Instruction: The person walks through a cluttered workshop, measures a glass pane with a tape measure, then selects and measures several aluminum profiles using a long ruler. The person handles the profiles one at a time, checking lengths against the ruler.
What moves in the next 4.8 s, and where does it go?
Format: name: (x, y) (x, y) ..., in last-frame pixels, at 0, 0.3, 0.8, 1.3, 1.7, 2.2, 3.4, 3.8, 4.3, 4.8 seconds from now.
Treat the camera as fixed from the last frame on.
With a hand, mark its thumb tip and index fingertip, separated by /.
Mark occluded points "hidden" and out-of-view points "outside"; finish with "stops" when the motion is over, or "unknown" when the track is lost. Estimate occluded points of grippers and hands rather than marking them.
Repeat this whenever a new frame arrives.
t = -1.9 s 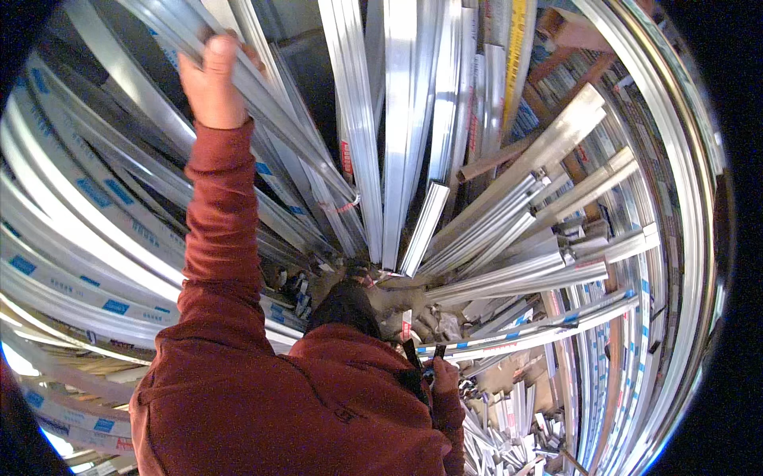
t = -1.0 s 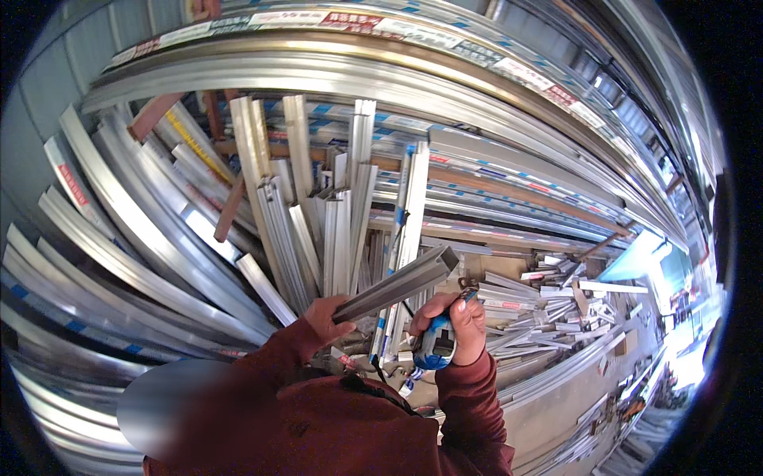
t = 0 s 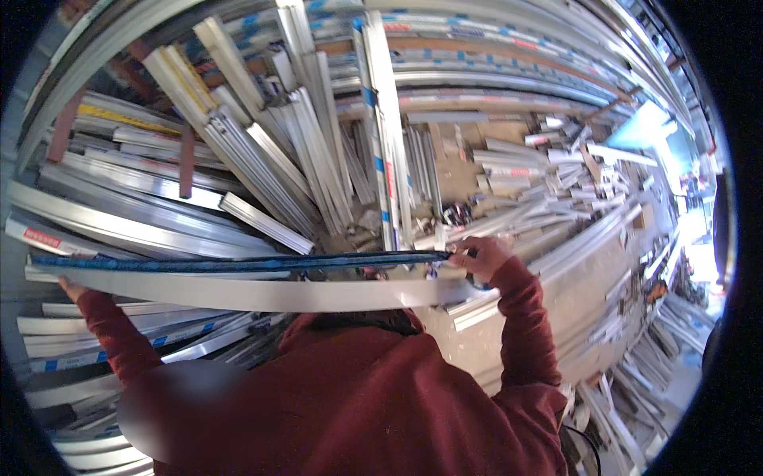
blue tape measure: (479, 274) (511, 284) (521, 287) (524, 283) (485, 306) (485, 318) (474, 302) (467, 305) (462, 279) (462, 287)
plain silver aluminum profile: (256, 295) (284, 308) (299, 306) (296, 303) (284, 235) (371, 159) (389, 117) stops
narrow aluminum profile with blue-patterned film: (376, 143) (376, 143) (376, 143) (376, 143) (376, 143) (376, 143) (376, 143) (374, 125) (368, 112) (369, 102)
left hand: (60, 275)/(75, 253) (63, 285)/(75, 266) (67, 283)/(81, 266) (71, 280)/(86, 264) (161, 218)/(189, 203) (380, 138)/(370, 144) (390, 99)/(379, 95) (365, 81)/(350, 79) (363, 79)/(360, 82) (369, 76)/(359, 68)
right hand: (452, 261)/(462, 260) (489, 271)/(500, 273) (502, 272)/(511, 274) (505, 269)/(515, 270) (465, 292)/(467, 294) (487, 292)/(476, 304) (480, 274)/(469, 288) (471, 279)/(460, 296) (466, 252)/(455, 272) (467, 260)/(456, 278)

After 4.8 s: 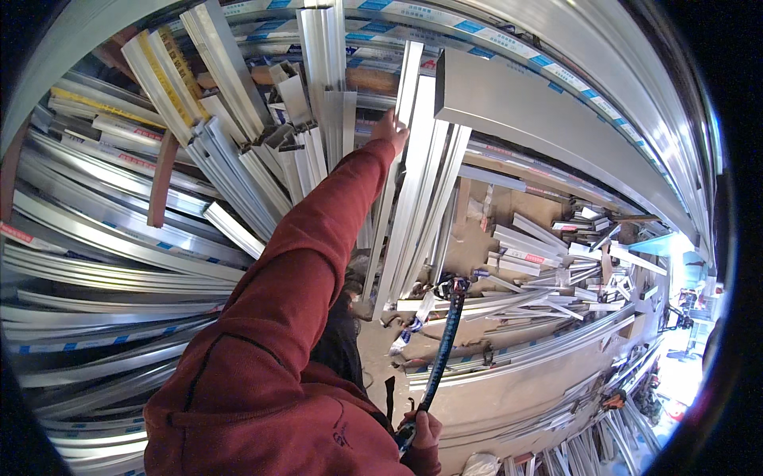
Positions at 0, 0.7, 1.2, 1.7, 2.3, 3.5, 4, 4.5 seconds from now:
blue tape measure: (407, 433) (391, 417) (348, 413) (359, 415) (329, 362) (232, 370) (230, 362) (235, 360)
narrow aluminum profile with blue-patterned film: (392, 173) (378, 188) stops
grooved silver aluminum profile: (119, 275) (119, 275) (119, 275) (119, 275) (119, 275) (119, 198) (139, 186) (160, 199)
left hand: (406, 129)/(396, 111) (389, 375)/(392, 369) (259, 355)/(281, 360) (190, 324)/(207, 327) (138, 336)/(146, 324) (65, 241)/(68, 241) (68, 245)/(69, 245) (72, 283)/(68, 296)
right hand: (423, 412)/(407, 417) (401, 398)/(386, 404) (339, 401)/(338, 392) (370, 380)/(361, 377) (310, 355)/(318, 355) (221, 356)/(232, 361) (220, 350)/(230, 357) (223, 344)/(232, 351)

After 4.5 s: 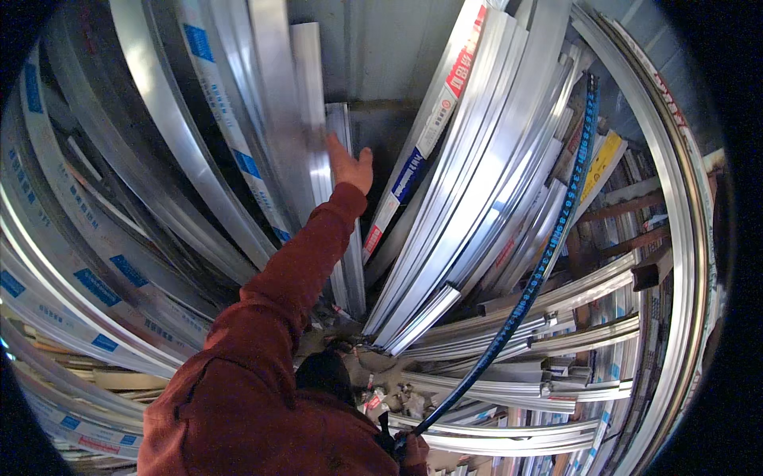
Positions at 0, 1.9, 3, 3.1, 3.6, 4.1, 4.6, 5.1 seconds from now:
blue tape measure: (402, 445) (393, 455) (426, 454) (426, 453) (407, 452) (398, 448) (399, 443) (413, 453)
aluminum channel profile with red label: (348, 220) (358, 211) outside outside hidden hidden (181, 432) (193, 395)
left hand: (362, 151)/(331, 134) (366, 154)/(364, 156) (204, 434)/(215, 378) (183, 438)/(190, 391) outside unknown
right hand: (411, 432)/(400, 433) (388, 441)/(391, 446) (427, 444)/(419, 447) (426, 444)/(419, 445) (403, 442)/(399, 444) (388, 438)/(387, 438) (393, 434)/(393, 437) (407, 443)/(404, 443)

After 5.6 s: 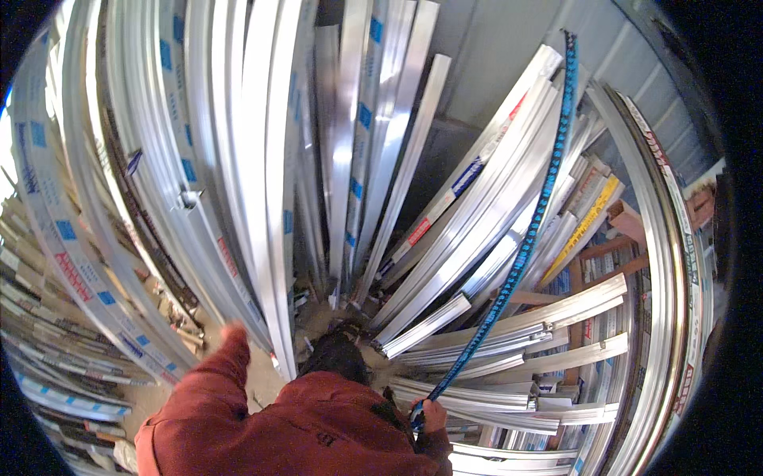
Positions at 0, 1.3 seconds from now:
blue tape measure: (418, 415) (429, 354)
slim silver aluminum profile: (405, 173) (453, 114)
left hand: (243, 327)/(237, 326) (436, 150)/(424, 132)
right hand: (426, 400)/(417, 403) (442, 337)/(426, 345)

